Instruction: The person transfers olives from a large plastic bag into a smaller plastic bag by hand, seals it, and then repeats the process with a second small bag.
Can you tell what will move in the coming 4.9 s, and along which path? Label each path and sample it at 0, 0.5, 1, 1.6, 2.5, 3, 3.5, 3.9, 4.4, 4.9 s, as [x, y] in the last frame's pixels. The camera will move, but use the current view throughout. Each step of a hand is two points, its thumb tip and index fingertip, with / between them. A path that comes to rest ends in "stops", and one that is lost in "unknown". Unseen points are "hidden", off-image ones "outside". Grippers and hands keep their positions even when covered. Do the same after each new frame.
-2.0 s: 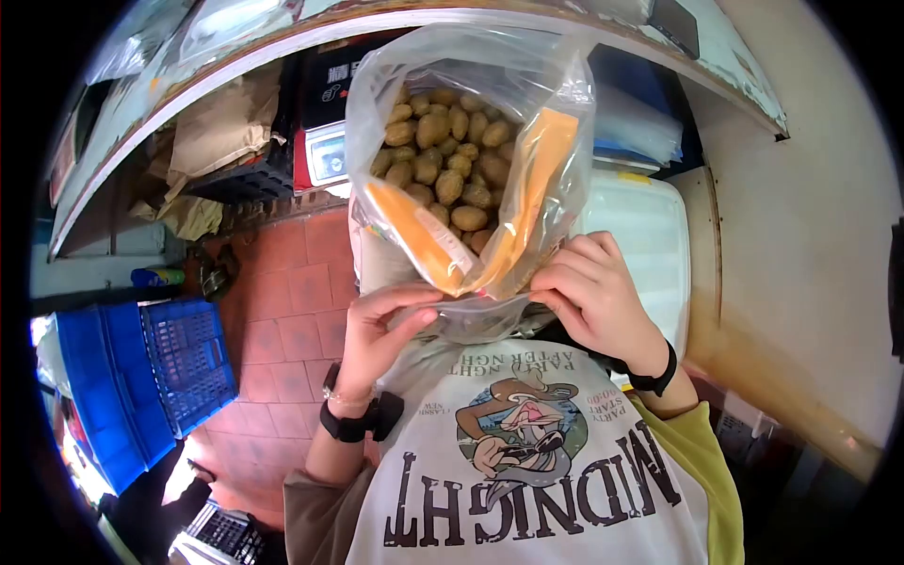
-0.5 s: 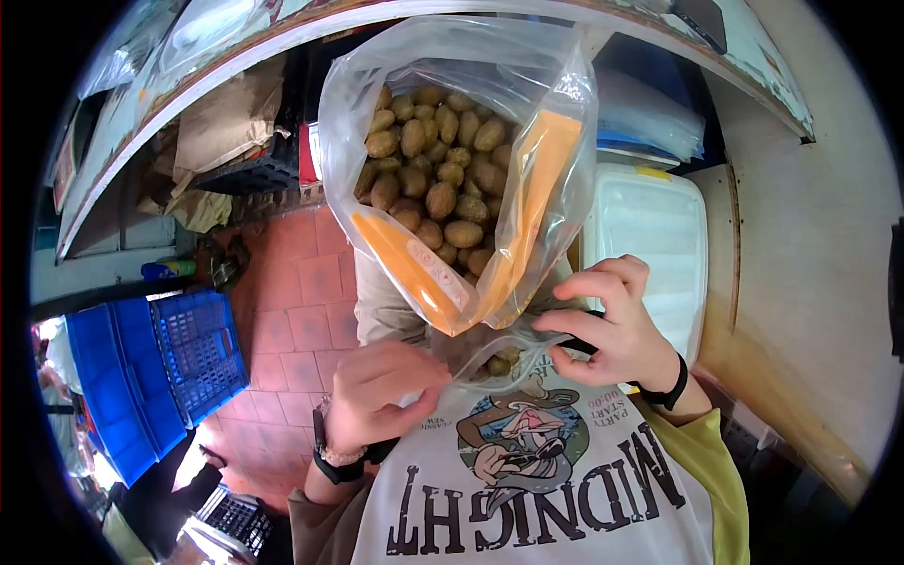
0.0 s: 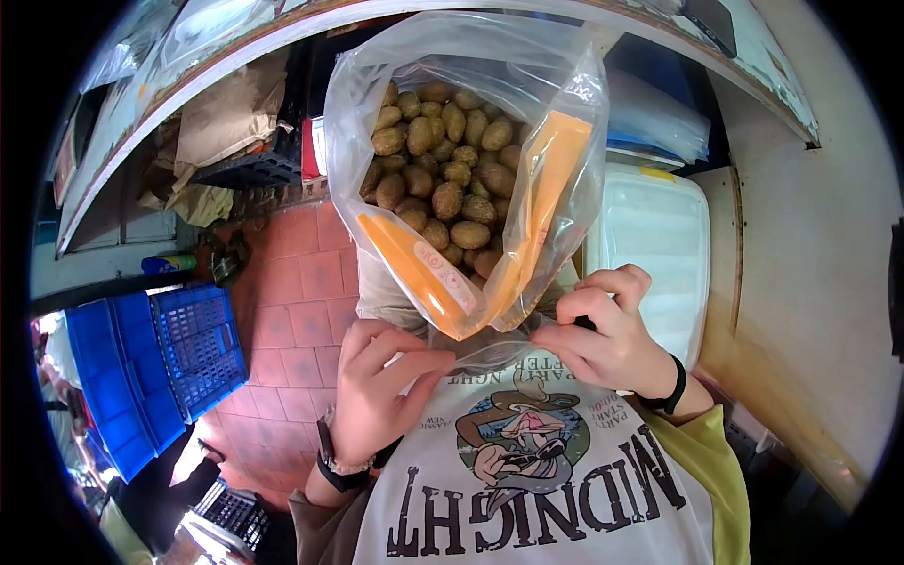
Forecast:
small zip bag filled with olives: [492, 352] [489, 352] [489, 347] [478, 352] [494, 347] [486, 352] [489, 354] [486, 356] [473, 352] [473, 340]
left hand: [433, 366]/[445, 354] [454, 361]/[463, 346] [449, 352]/[452, 339] [448, 360]/[456, 343] [454, 353]/[460, 338] [457, 351]/[463, 335] [465, 353]/[471, 334] [465, 349]/[470, 336] [415, 363]/[426, 352] [355, 360]/[352, 342]
right hand: [550, 341]/[548, 335] [529, 343]/[522, 335] [535, 336]/[535, 323] [520, 368]/[518, 352] [542, 341]/[538, 316] [530, 342]/[526, 331] [521, 338]/[512, 329] [513, 341]/[500, 337] [529, 331]/[519, 320] [577, 312]/[566, 313]

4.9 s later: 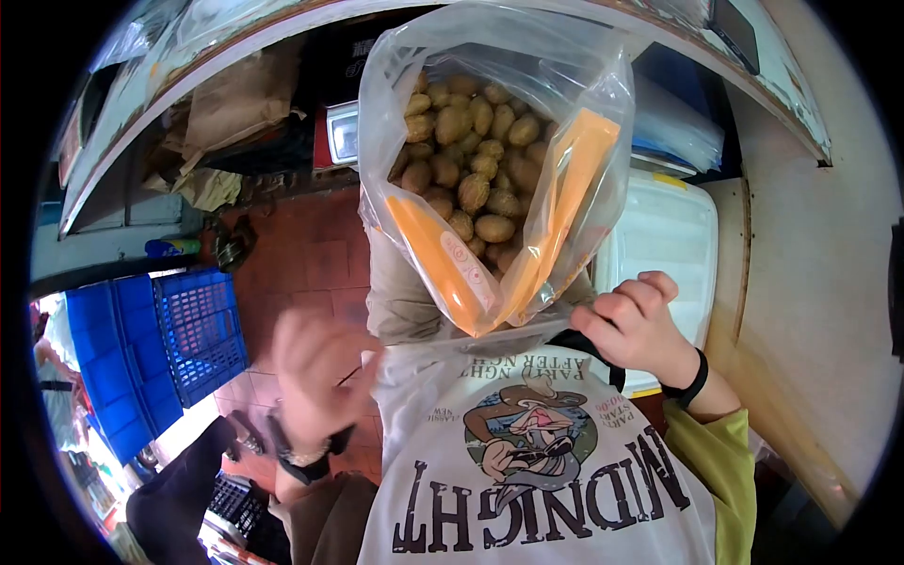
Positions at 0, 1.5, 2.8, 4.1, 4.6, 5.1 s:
large plastic bag of olives with orange band: [493, 169] [493, 169] [497, 208] [509, 176] [480, 180] [489, 178]
small zip bag filled with olives: [487, 339] [484, 365] [149, 25] outside stops
left hand: [370, 356]/[369, 338] [453, 376]/[438, 338] unknown
right hand: [592, 316]/[582, 316] [574, 341]/[576, 351] [512, 177]/[520, 139] [522, 142]/[527, 111] [504, 145]/[506, 112] [512, 144]/[515, 111]

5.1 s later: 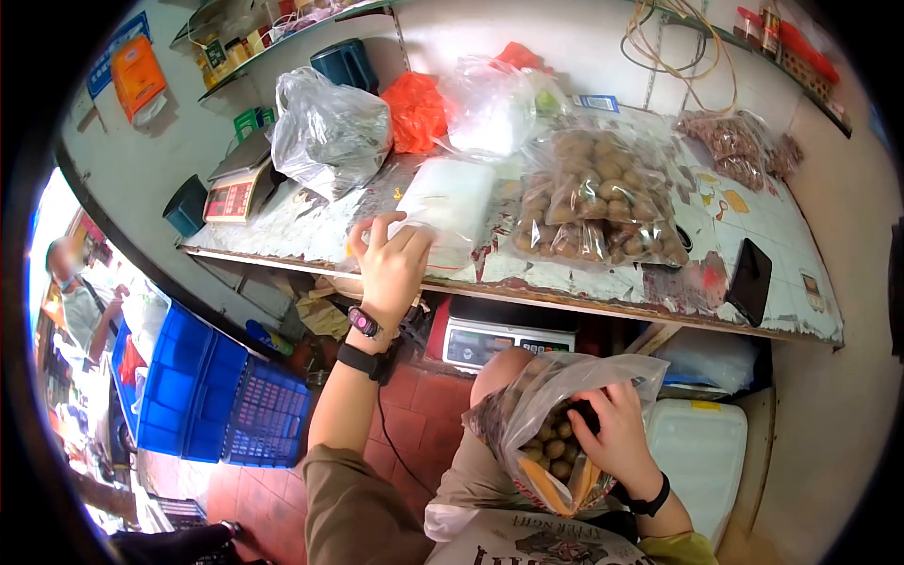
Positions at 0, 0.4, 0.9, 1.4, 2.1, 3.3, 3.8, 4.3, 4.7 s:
large plastic bag of olives with orange band: [559, 429] [560, 433] [557, 449] [575, 457] [581, 455] [578, 440] stops
empty clear zip bag: [441, 215] [405, 250] [485, 400] [611, 398] [592, 416] [537, 335] [539, 338] stops
left hand: [422, 238]/[429, 233] [391, 293]/[400, 292] [364, 348]/[338, 335] [571, 392]/[549, 382] [548, 389]/[535, 386] [524, 380]/[532, 365] [533, 378]/[538, 365] [538, 388]/[539, 372] [534, 386]/[537, 369]
right hand: [575, 411]/[581, 395] [576, 412]/[582, 396] [576, 415]/[579, 398] [581, 420]/[591, 398] [638, 434]/[628, 431] [691, 348]/[597, 338] [638, 393]/[586, 404] [628, 409]/[626, 416] [594, 416]/[622, 414]

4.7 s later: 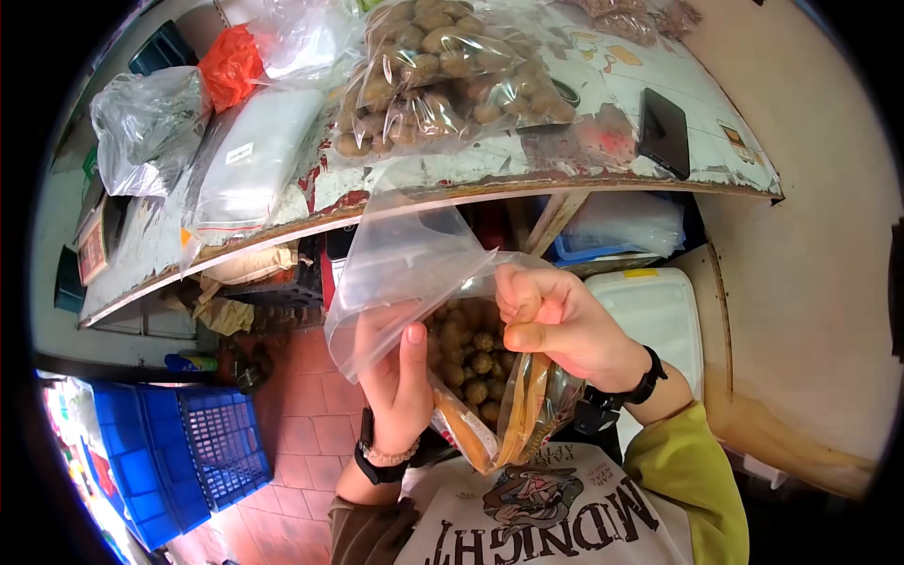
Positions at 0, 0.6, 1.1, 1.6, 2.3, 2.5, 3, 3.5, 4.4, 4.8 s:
large plastic bag of olives with orange band: [492, 367] [488, 359] [487, 352] [501, 347] stops
right hand: [500, 343]/[541, 328] [510, 395]/[505, 353] [640, 426]/[561, 385] [703, 422]/[637, 419] [616, 380]/[615, 368] [586, 360]/[595, 349] [593, 336]/[620, 337] [606, 350]/[631, 390] [627, 331]/[633, 333] [622, 332]/[639, 332]

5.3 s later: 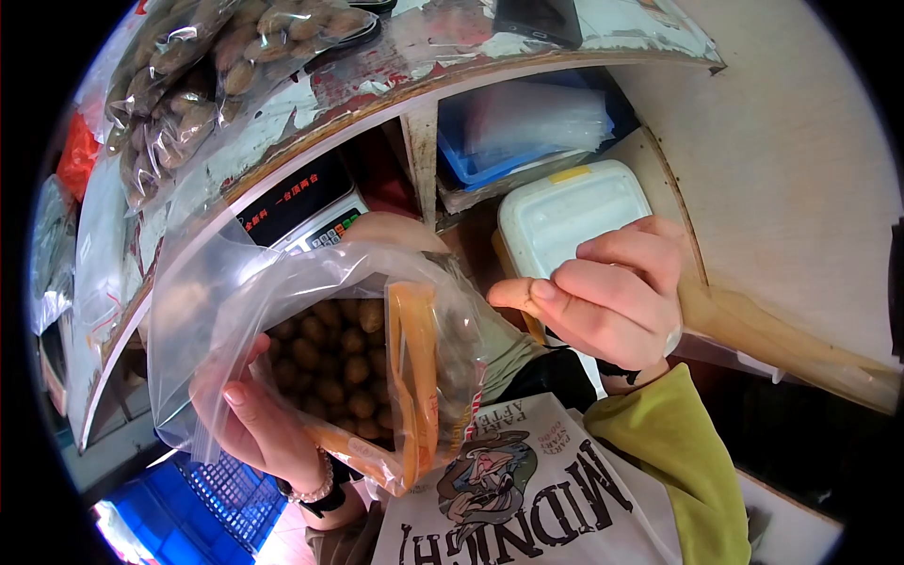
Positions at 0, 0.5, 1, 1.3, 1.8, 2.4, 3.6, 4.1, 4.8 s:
right hand: [504, 287]/[539, 292] [522, 270]/[525, 250] [519, 293]/[535, 277] [509, 305]/[545, 299] [509, 299]/[547, 332] [626, 165]/[535, 139] [543, 216]/[529, 202] [601, 175]/[581, 231] [532, 200]/[530, 153]

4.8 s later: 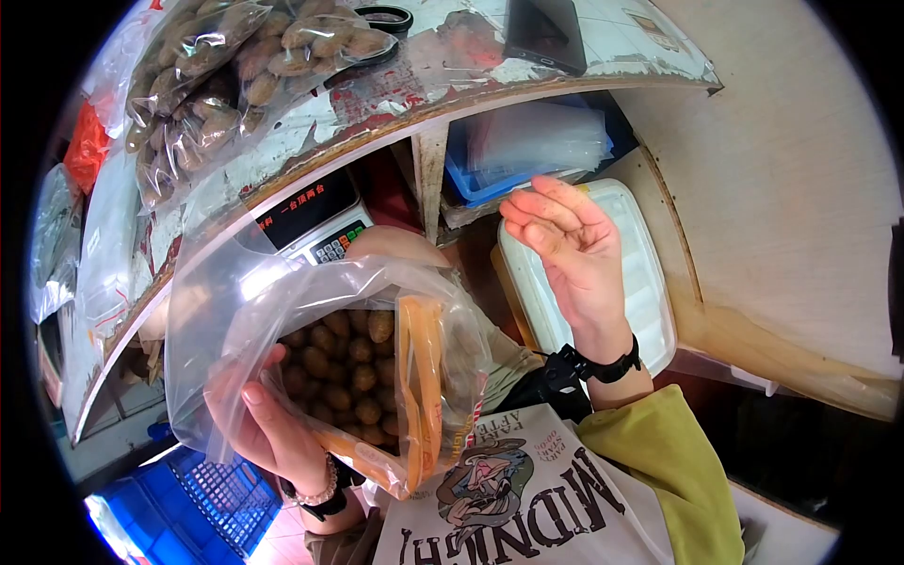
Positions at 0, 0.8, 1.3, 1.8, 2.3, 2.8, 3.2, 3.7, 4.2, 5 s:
large plastic bag of olives with orange band: [363, 370] [362, 374] [354, 381] [356, 382] [354, 386] [352, 384] [356, 382] [354, 383] [352, 384] [335, 437]
empty clear zip bag: [226, 311] [227, 315] [222, 323] [225, 325] [227, 324] [227, 328] [229, 325] [227, 325] [229, 325] [217, 345]
left hand: [240, 389]/[242, 350] [246, 382]/[246, 352] [251, 380]/[254, 356] [254, 378]/[257, 358] [260, 381]/[259, 359] [263, 380]/[259, 353] [263, 379]/[260, 355] [261, 380]/[259, 356] [258, 381]/[257, 355] [275, 387]/[258, 366]
right hand: [537, 221]/[535, 176] [536, 218]/[516, 212] [514, 219]/[510, 199] [516, 222]/[530, 256] [526, 212]/[520, 239] [504, 220]/[515, 232] [522, 214]/[532, 170] [528, 207]/[532, 200] [625, 172]/[529, 141] [283, 383]/[239, 377]

